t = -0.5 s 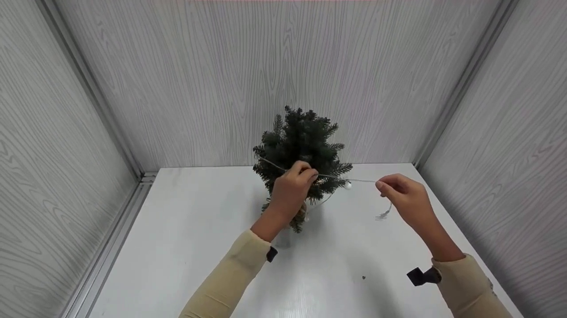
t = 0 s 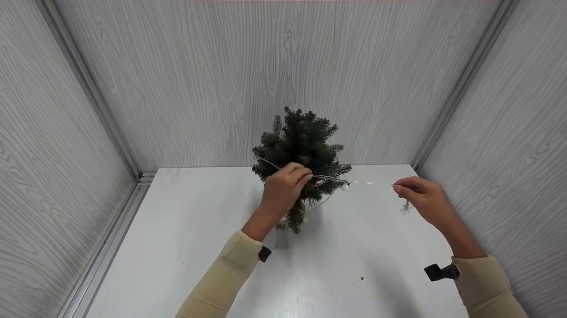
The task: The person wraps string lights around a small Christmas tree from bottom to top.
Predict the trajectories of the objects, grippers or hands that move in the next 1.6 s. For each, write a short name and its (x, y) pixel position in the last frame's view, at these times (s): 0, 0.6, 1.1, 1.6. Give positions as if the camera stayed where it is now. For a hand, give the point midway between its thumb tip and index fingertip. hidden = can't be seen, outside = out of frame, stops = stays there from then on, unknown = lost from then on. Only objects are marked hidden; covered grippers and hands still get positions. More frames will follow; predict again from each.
white string lights: hidden (341, 174) (339, 166) (336, 159)

